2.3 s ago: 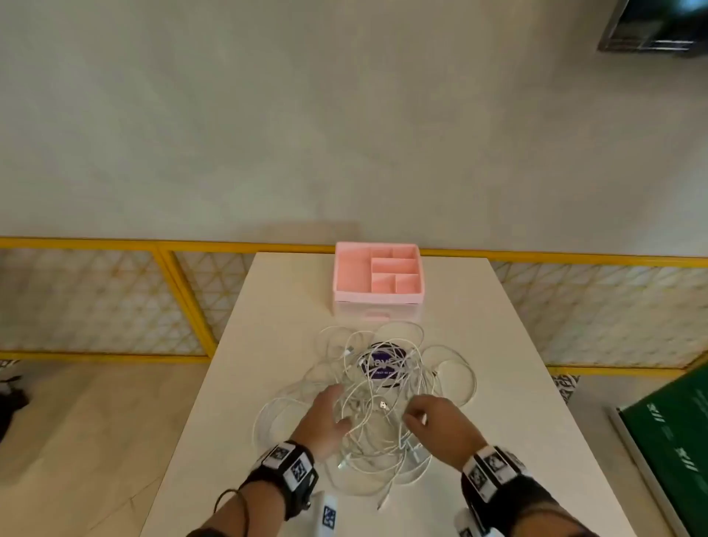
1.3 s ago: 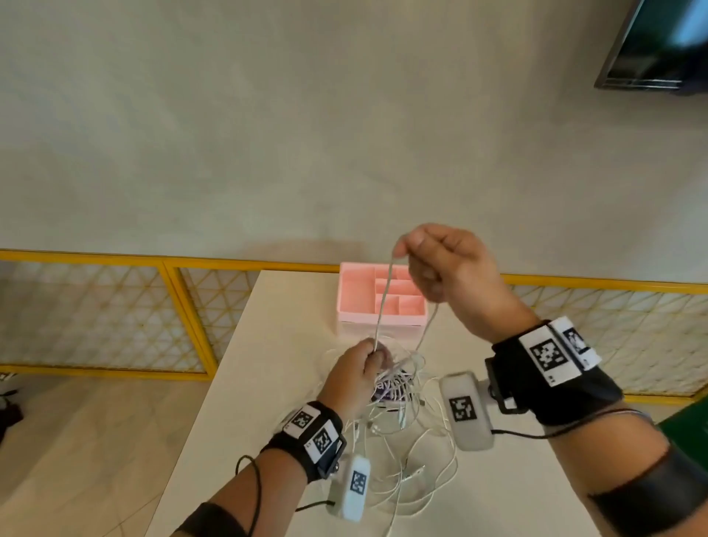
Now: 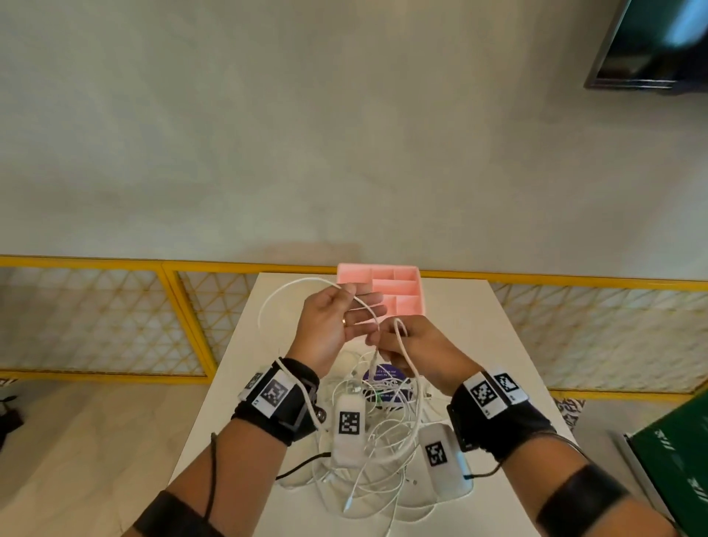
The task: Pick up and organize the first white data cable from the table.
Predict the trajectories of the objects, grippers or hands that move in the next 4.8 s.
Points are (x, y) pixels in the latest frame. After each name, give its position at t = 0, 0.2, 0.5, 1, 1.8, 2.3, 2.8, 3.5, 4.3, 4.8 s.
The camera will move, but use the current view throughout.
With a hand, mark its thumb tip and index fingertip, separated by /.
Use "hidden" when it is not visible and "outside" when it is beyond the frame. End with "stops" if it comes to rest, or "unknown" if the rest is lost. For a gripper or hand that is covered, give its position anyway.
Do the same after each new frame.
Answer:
white data cable: (376, 327) (389, 312) (430, 319) (497, 280) (438, 236) (467, 349) (423, 366) (487, 402) (369, 421) (394, 444)
left hand: (351, 285)/(369, 291) (378, 323)/(391, 330) (410, 411)/(413, 425) (379, 296)/(394, 310) (404, 349)/(414, 360) (366, 357)/(382, 368) (423, 381)/(417, 370) (292, 315)/(300, 318) (346, 377)/(360, 383) (279, 378)/(293, 391)
right hand: (373, 337)/(371, 346) (396, 291)/(388, 300) (473, 209)/(476, 212) (498, 246)/(491, 264) (439, 224)/(422, 244) (483, 302)/(462, 306) (421, 340)/(417, 357) (563, 447)/(564, 459) (369, 425)/(365, 431) (518, 447)/(526, 457)

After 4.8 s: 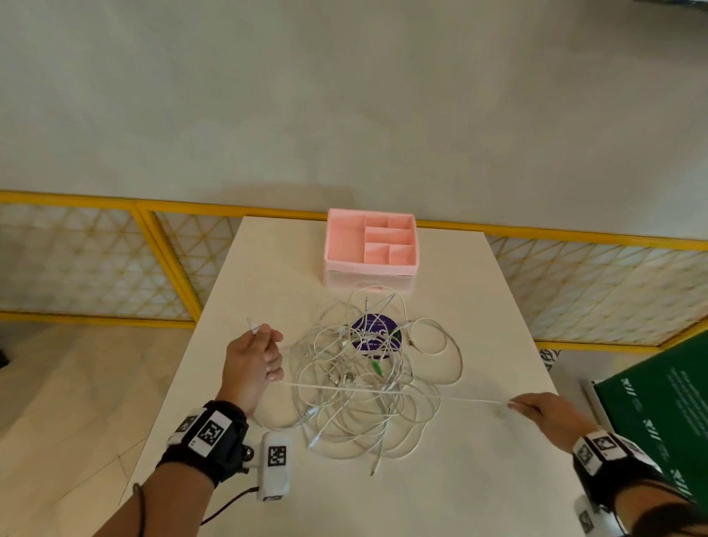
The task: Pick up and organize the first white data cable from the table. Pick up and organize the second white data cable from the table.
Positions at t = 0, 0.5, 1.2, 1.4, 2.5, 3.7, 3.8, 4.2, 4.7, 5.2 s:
white data cable: (382, 392) (421, 419) (339, 438) (345, 440) (350, 445) (402, 406) (402, 407) (409, 426) (387, 407) (421, 408)
white data cable: hidden hidden hidden hidden (363, 419) (368, 391) (379, 396) (417, 334) (366, 370) (421, 384)
left hand: (264, 326)/(279, 340) (289, 355)/(292, 369) (287, 376)/(296, 391) (290, 377)/(299, 393) (297, 383)/(307, 398) (287, 317)/(300, 322) (275, 316)/(288, 322) (316, 334)/(324, 345) (333, 339)/(344, 346) (280, 320)/(291, 331)
right hand: (504, 396)/(509, 404) (492, 384)/(469, 378) (351, 410)/(363, 403) (371, 379)/(374, 378) (359, 418)/(368, 418) (418, 378)/(421, 393) (454, 371)/(454, 382) (441, 307)/(446, 312) (381, 375)/(374, 367) (464, 364)/(446, 352)

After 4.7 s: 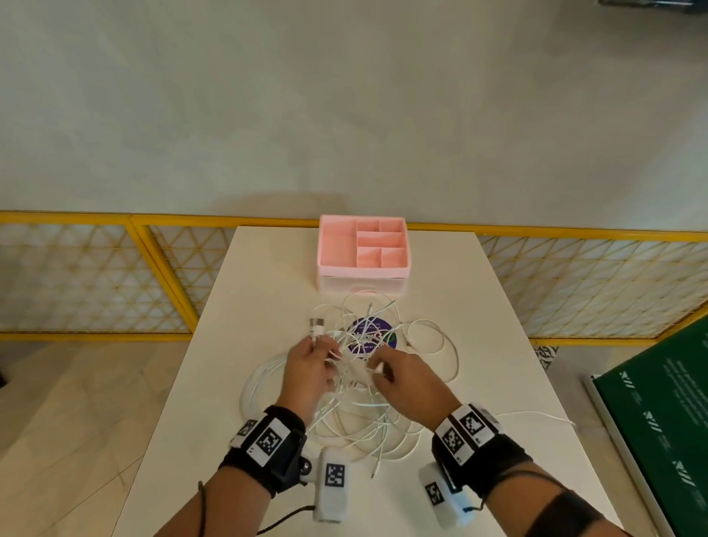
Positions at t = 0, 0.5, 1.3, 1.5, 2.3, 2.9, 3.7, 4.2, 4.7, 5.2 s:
white data cable: (382, 406) (415, 406) (442, 406) (369, 381) (426, 392) (417, 407) (431, 388) (408, 392) (420, 402) (419, 402)
white data cable: (360, 371) (415, 382) (431, 434) (369, 381) (426, 392) (417, 407) (446, 390) hidden hidden hidden
white data cable: hidden (438, 338) (438, 338) (438, 338) (438, 338) (443, 318) (465, 269) (438, 287) (430, 315) (434, 299)
left hand: (326, 342)/(337, 349) (273, 325)/(284, 336) (326, 335)/(331, 349) (354, 331)/(366, 344) (336, 336)/(348, 351) (324, 347)/(332, 367) (345, 330)/(353, 346) (395, 332)/(410, 342) (371, 341)/(375, 356) (350, 337)/(365, 342)
right hand: (375, 376)/(368, 368) (457, 361)/(440, 350) (529, 351)/(551, 345) (368, 384)/(368, 354) (520, 408)/(505, 411) (451, 340)/(436, 331) (453, 246)/(446, 249) (415, 287)/(405, 275) (456, 313)/(450, 286) (411, 301)/(402, 310)

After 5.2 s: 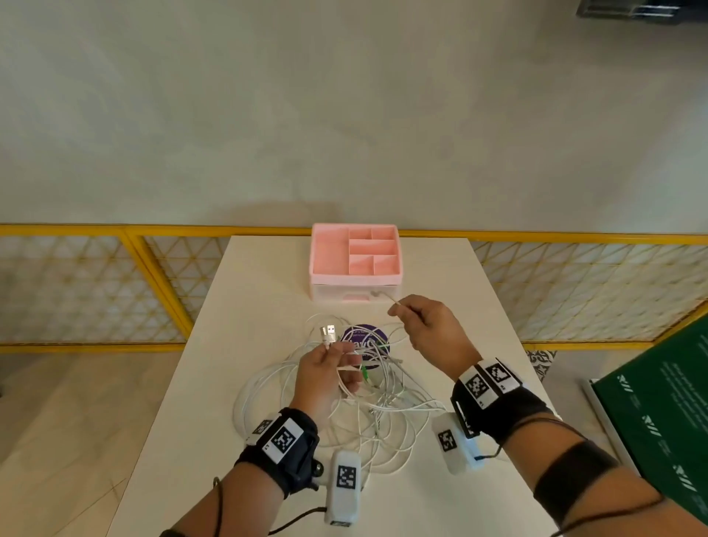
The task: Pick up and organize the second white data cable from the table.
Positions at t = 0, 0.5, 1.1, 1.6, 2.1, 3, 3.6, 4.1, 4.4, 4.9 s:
white data cable: (409, 410) (382, 417) (412, 411) (409, 427) (411, 423) (382, 429) (386, 415) (427, 411) (438, 409) (446, 403)
white data cable: (396, 310) (361, 372) (408, 363) (426, 350) (395, 320) (407, 337) (351, 347) (447, 364) (449, 371) (466, 403)
left hand: (340, 346)/(355, 350) (341, 351)/(356, 361) (305, 356)/(304, 359) (307, 365)/(307, 369) (316, 348)/(313, 363) (370, 368)/(361, 369) (329, 347)/(331, 358) (301, 337)/(296, 354) (276, 334)/(285, 359) (338, 351)/(341, 356)
right hand: (399, 308)/(390, 317) (354, 375)/(354, 388) (439, 368)/(428, 368) (430, 304)/(439, 290) (417, 264)/(402, 254) (362, 343)/(358, 371) (362, 327)/(361, 339) (473, 253)/(468, 257) (598, 334)/(604, 334) (567, 405)/(572, 403)

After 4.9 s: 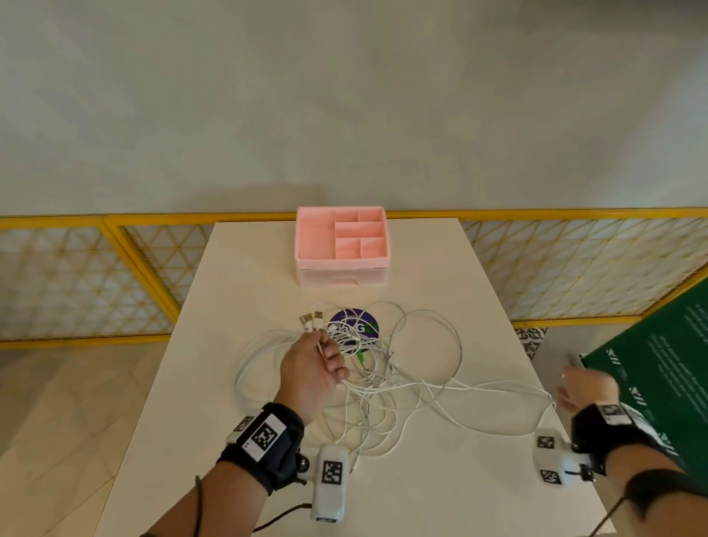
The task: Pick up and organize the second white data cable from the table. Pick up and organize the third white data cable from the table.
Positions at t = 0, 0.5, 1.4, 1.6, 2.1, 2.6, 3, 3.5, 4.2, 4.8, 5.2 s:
white data cable: (431, 385) (343, 379) (443, 398) (433, 397) (410, 416) (376, 423) (385, 419) (374, 415) (373, 385) (385, 406) (370, 409)
white data cable: (448, 385) (343, 379) (443, 398) (433, 397) hidden hidden hidden hidden hidden hidden hidden
white data cable: (437, 332) (437, 332) (437, 332) (437, 332) (437, 332) (410, 358) (417, 366) (337, 371) (357, 384) (401, 376) (351, 385)
left hand: (322, 337)/(324, 343) (304, 335)/(319, 334) (292, 365)/(290, 365) (295, 362)/(294, 364) (307, 366)/(311, 368) (303, 368)/(307, 372) (309, 358)/(316, 364) (324, 342)/(328, 352) (267, 330)/(279, 348) (325, 330)/(315, 354) (348, 340)/(342, 353)
right hand: (554, 382)/(559, 379) (348, 379)/(346, 396) (592, 389)/(578, 387) (576, 391)/(579, 399) (475, 382)/(464, 374) (417, 386)/(421, 383) (431, 337)/(425, 347) (334, 347)/(342, 362) (404, 374)/(403, 378) (405, 303)/(392, 302) (350, 376)/(348, 365)

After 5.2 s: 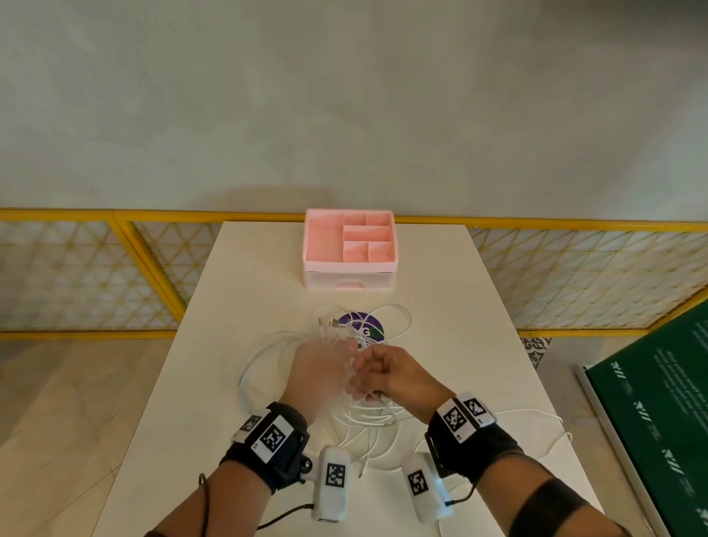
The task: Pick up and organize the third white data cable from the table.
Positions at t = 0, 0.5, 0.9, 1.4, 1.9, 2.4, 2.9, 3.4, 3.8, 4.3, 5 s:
white data cable: (376, 415) (372, 444) (371, 434) (388, 416) (374, 444) (408, 418) (430, 415) (349, 369) (383, 409) (389, 422) (412, 408)
white data cable: (371, 393) (375, 356) (368, 304) (347, 351) (373, 345) (468, 404) (471, 432) (355, 370) (386, 409) (395, 421) (416, 408)
left hand: (355, 344)/(349, 358) (361, 379)/(349, 389) (344, 360)/(339, 373) (322, 322)/(342, 332) (374, 363)/(372, 378) (322, 340)/(333, 360) (327, 332)/(334, 351) (303, 296)/(312, 317) (305, 328)/(326, 338) (285, 308)/(319, 326) (308, 346)/(309, 357)
right hand: (356, 381)/(354, 370) (403, 305)/(391, 317) (397, 259)/(390, 271) (357, 361)/(358, 371) (373, 313)/(361, 320) (546, 287)/(540, 287) (570, 355)/(601, 364) (344, 374)/(355, 393) (426, 417)/(420, 431) (438, 430)/(431, 441) (498, 417)/(530, 428)

